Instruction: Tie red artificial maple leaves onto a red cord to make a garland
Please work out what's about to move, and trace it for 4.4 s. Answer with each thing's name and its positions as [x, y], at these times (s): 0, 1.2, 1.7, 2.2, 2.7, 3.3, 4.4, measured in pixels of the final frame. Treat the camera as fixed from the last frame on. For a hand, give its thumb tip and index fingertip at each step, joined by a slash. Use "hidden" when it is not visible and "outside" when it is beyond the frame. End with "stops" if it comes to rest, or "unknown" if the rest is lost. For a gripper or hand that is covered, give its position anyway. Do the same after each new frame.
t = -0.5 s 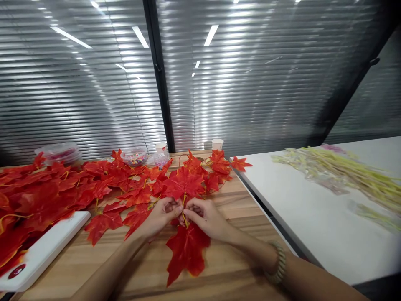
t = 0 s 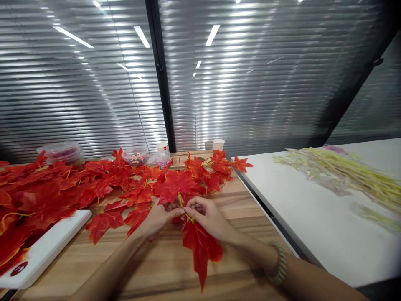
left hand: [187, 209]/[184, 206] [183, 203]/[182, 206] [182, 203]/[182, 210] [185, 205]/[186, 206] stops
right hand: [184, 209]/[185, 213] [188, 212]/[179, 218] [188, 213]/[182, 217] [192, 207]/[186, 209] [191, 207]/[187, 210] [191, 208]/[189, 211] [190, 208]/[184, 211]

